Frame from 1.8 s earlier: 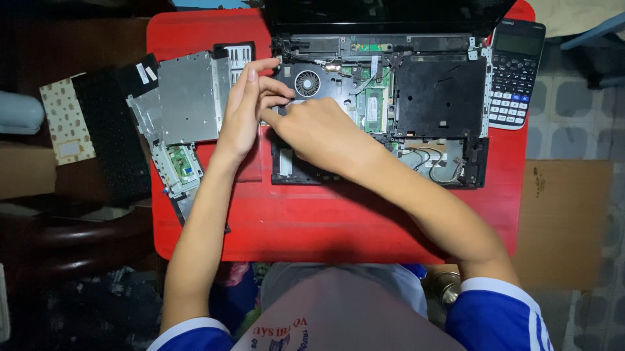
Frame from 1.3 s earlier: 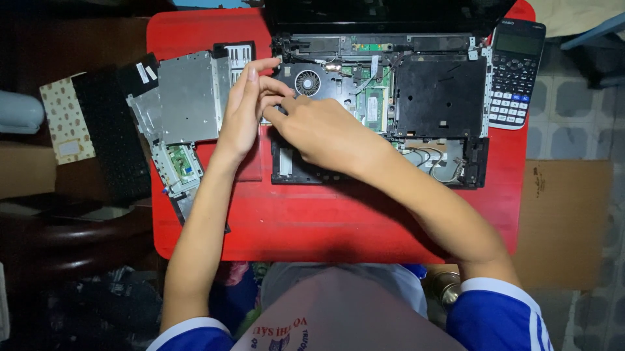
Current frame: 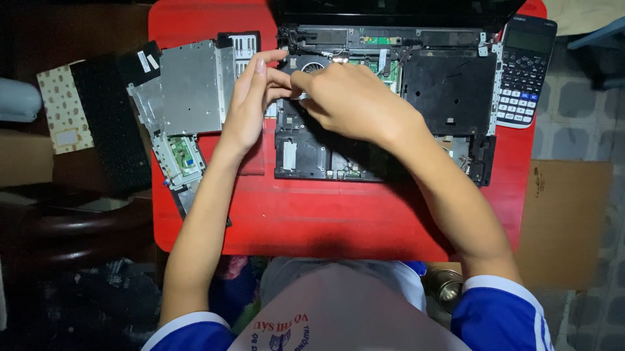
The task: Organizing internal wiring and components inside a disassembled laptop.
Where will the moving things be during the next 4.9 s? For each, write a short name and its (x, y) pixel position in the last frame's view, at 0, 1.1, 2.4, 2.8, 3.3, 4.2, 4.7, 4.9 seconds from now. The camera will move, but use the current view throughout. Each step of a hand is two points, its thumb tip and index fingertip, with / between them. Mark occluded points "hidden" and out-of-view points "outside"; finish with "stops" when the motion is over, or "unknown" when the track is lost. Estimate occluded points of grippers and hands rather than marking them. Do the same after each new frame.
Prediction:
right hand: (309, 100)/(312, 97) (306, 102)/(295, 84) (310, 102)/(281, 77) (289, 100)/(293, 88) (309, 104)/(281, 82) (309, 99)/(286, 78) (308, 97)/(300, 89) (313, 99)/(303, 90)

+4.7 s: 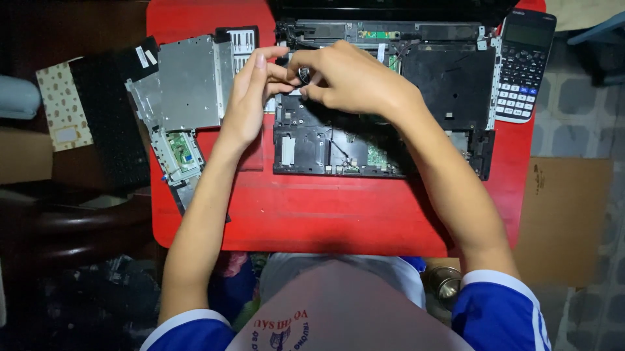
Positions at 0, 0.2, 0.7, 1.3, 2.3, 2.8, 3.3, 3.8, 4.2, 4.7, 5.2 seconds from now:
right hand: (307, 91)/(298, 82) (311, 92)/(301, 84) (305, 96)/(304, 85) (310, 103)/(281, 80) (305, 95)/(289, 79) (302, 94)/(273, 72) (304, 94)/(282, 75) (301, 91)/(288, 62) (303, 94)/(290, 69) (301, 94)/(276, 70) (305, 100)/(272, 73)

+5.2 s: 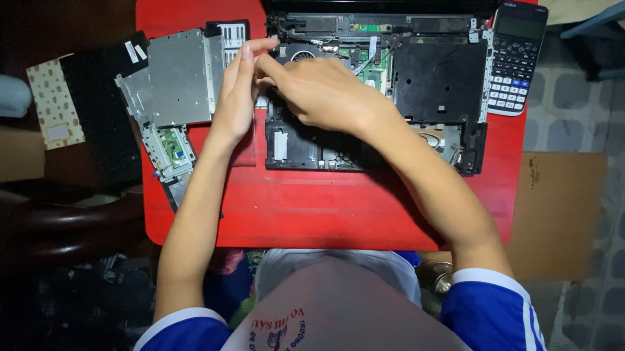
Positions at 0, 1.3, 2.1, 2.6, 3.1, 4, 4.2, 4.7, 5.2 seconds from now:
right hand: (296, 94)/(263, 67) (303, 100)/(263, 74) (282, 93)/(265, 65) (305, 95)/(274, 82) (294, 89)/(270, 69) (296, 93)/(274, 72) (300, 102)/(269, 78) (296, 97)/(267, 69) (277, 89)/(284, 76)

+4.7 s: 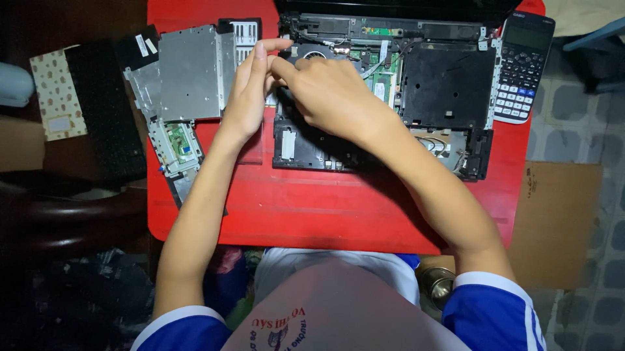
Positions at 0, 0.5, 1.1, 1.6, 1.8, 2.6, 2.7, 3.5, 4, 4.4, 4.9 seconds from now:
right hand: (307, 97)/(279, 68) (288, 88)/(295, 76) (288, 87)/(285, 69) (294, 91)/(288, 70) (305, 94)/(297, 84) (305, 94)/(287, 75) (292, 90)/(299, 82) (308, 91)/(286, 72) (290, 87)/(301, 81) (308, 93)/(275, 60) (312, 99)/(288, 81)

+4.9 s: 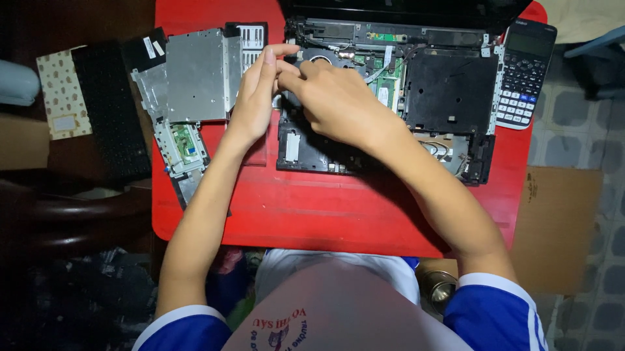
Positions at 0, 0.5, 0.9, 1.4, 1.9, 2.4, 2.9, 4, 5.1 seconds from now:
right hand: (317, 103)/(293, 85) (310, 97)/(297, 79) (317, 101)/(282, 70) (313, 100)/(281, 67) (304, 95)/(277, 60) (315, 101)/(280, 67) (300, 93)/(279, 59) (306, 92)/(311, 89) (301, 93)/(296, 75)

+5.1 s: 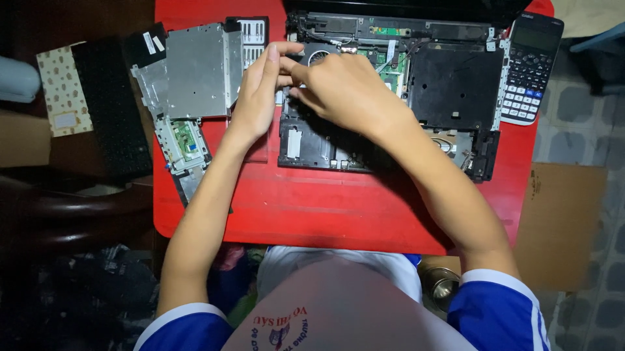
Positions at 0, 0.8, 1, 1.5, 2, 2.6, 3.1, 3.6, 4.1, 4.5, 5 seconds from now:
right hand: (303, 88)/(298, 70) (315, 90)/(284, 66) (310, 89)/(283, 63) (315, 89)/(287, 67) (314, 88)/(284, 62) (314, 88)/(286, 66) (304, 88)/(285, 61) (301, 87)/(288, 62) (319, 98)/(284, 68) (295, 86)/(287, 66) (318, 94)/(286, 68)

